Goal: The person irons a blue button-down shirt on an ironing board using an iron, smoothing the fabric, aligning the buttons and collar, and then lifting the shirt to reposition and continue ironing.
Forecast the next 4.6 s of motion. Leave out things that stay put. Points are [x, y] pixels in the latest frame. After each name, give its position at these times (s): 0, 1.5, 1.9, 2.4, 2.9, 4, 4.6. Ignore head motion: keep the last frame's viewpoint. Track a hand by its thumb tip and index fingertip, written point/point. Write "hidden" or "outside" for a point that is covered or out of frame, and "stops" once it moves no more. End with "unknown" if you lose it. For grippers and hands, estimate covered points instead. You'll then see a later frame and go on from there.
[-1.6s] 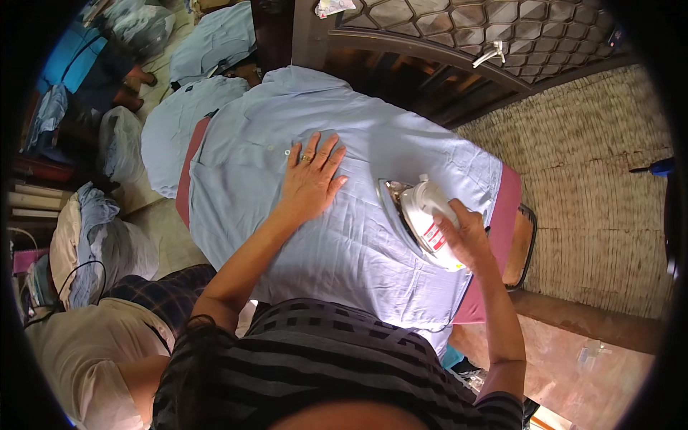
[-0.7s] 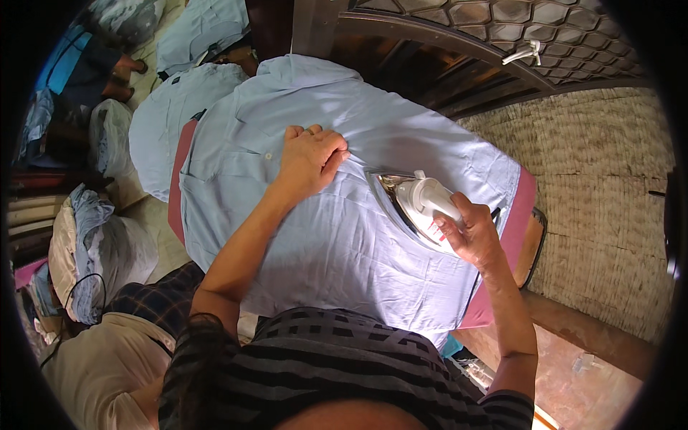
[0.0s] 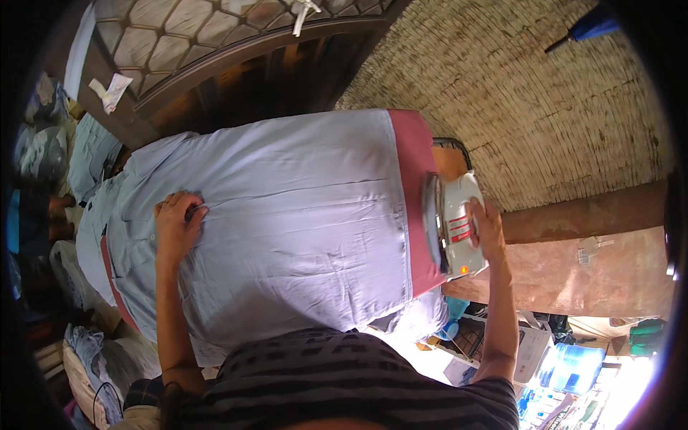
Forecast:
white electric iron: [456, 224] [468, 190] stops
light blue button-down shirt: [274, 220] [265, 234] stops
right hand: [471, 202]/[468, 213] [253, 203]/[254, 201] [254, 201]/[256, 200] [259, 196]/[259, 195] [260, 194]/[259, 191] [269, 193]/[268, 189] [279, 190]/[269, 178]

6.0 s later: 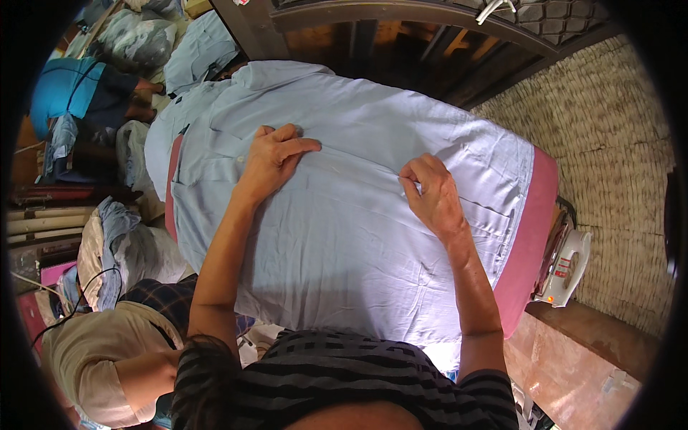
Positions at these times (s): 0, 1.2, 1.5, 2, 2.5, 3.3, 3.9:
right hand: [407, 176]/[409, 175] [442, 195]/[439, 181] [516, 218]/[518, 210] [503, 225]/[508, 222] [509, 228]/[514, 225] [571, 230]/[587, 224] [584, 239]/[585, 248]

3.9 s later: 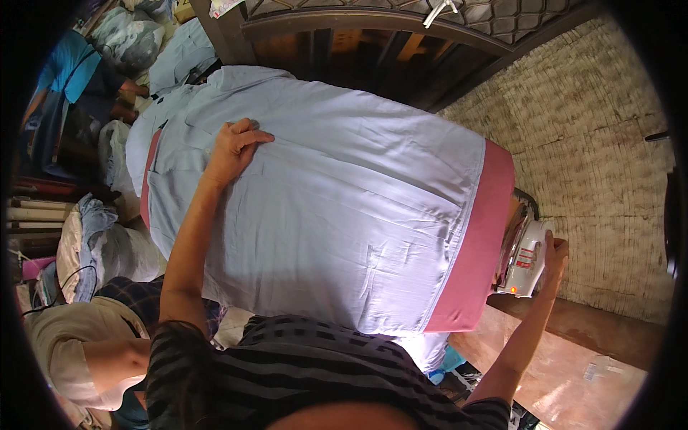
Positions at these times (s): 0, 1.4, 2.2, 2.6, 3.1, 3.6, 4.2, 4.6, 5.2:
white electric iron: [526, 258] [380, 199] [341, 163] [362, 172] [322, 156] [321, 155] [287, 141] [335, 159] [298, 166]
light blue button-down shirt: [319, 193] [319, 193] [319, 193] [319, 193] [319, 193] [305, 189] [306, 192] [310, 190] [306, 197]
left hand: [257, 141]/[267, 141] [255, 134]/[261, 128] [265, 134]/[262, 116] [266, 134]/[267, 118] [265, 131]/[267, 117] [197, 115]/[190, 115] [192, 119]/[188, 123] [194, 109]/[184, 105] [246, 139]/[243, 134]
right hand: [549, 231]/[552, 241] [373, 191]/[401, 183] [332, 147]/[361, 139] [355, 154]/[384, 154] [304, 130]/[334, 128] [307, 132]/[337, 130] [275, 125]/[306, 118] [326, 139]/[357, 136] [286, 151]/[319, 143]

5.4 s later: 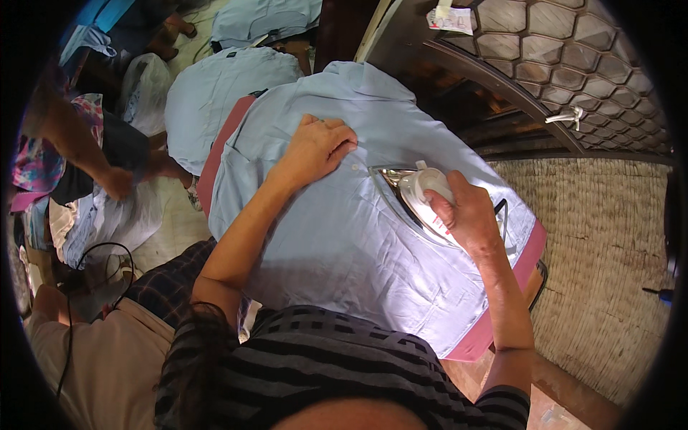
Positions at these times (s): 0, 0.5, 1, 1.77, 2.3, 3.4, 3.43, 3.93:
white electric iron: [425, 203] [406, 181] [412, 187] [417, 196] [424, 187] [427, 228] [430, 228] [441, 203]
left hand: [352, 147]/[351, 144] [346, 142]/[349, 135] [290, 109]/[279, 106] [288, 105]/[277, 108] [351, 182]/[346, 150] [331, 181]/[338, 182] stops
right hand: [423, 189]/[447, 189] [409, 173]/[433, 170] [412, 172]/[437, 173] [420, 189]/[442, 181] [417, 162]/[432, 158] [423, 209]/[438, 198] [426, 207]/[440, 198] [433, 185]/[447, 177]

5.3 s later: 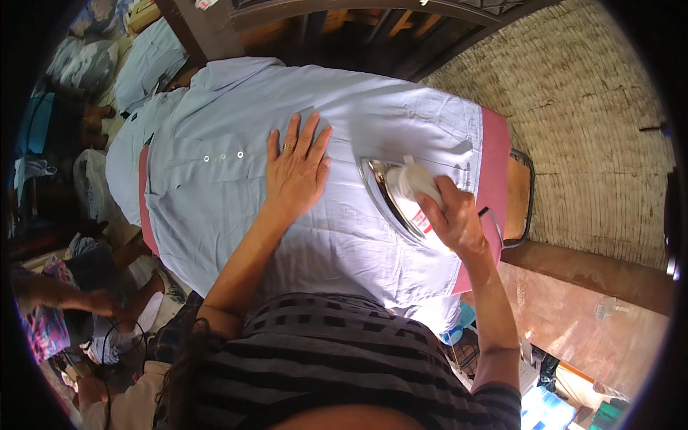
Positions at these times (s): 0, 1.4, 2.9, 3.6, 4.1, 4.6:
white electric iron: [407, 201] [473, 209] [524, 205] [534, 212] stops
light blue button-down shirt: [317, 183] [317, 183] [296, 180] [301, 180] [303, 177] [298, 157]
left hand: [324, 158]/[326, 125] [281, 147]/[271, 111] [450, 237]/[458, 228] [452, 237]/[451, 234] [460, 248]/[461, 240] [460, 240]/[458, 237]
right hand: [417, 195]/[432, 189] [488, 192]/[495, 196] [537, 180]/[532, 189] [455, 135]/[461, 138] [477, 124]/[484, 116] [461, 87]/[460, 90]

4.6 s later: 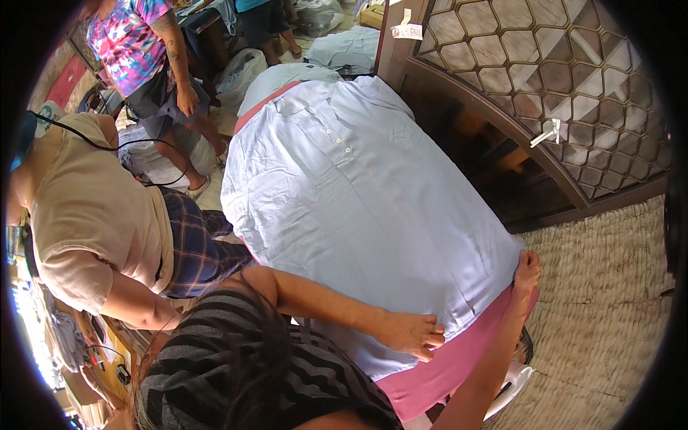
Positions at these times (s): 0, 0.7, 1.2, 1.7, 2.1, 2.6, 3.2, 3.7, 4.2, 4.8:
light blue button-down shirt: [371, 210] [377, 233] [373, 210] [362, 203] [349, 166] [363, 199] [356, 197] [344, 204] [333, 200] [333, 199]
left hand: [416, 357]/[416, 352] [415, 398]/[425, 395] [359, 88]/[364, 83] [357, 99]/[372, 99] [378, 71]/[397, 59] [362, 92]/[361, 89] [346, 87]/[353, 82] [279, 136]/[274, 130] [245, 166]/[241, 159] [280, 150]/[278, 136]
right hand: [525, 251]/[523, 255] [530, 296]/[535, 294] [431, 140]/[435, 130] [384, 114]/[387, 104] [404, 108]/[413, 89] [445, 144]/[448, 149] [417, 128]/[422, 124] [317, 122]/[314, 109] [293, 120]/[296, 111] [288, 119]/[290, 110]

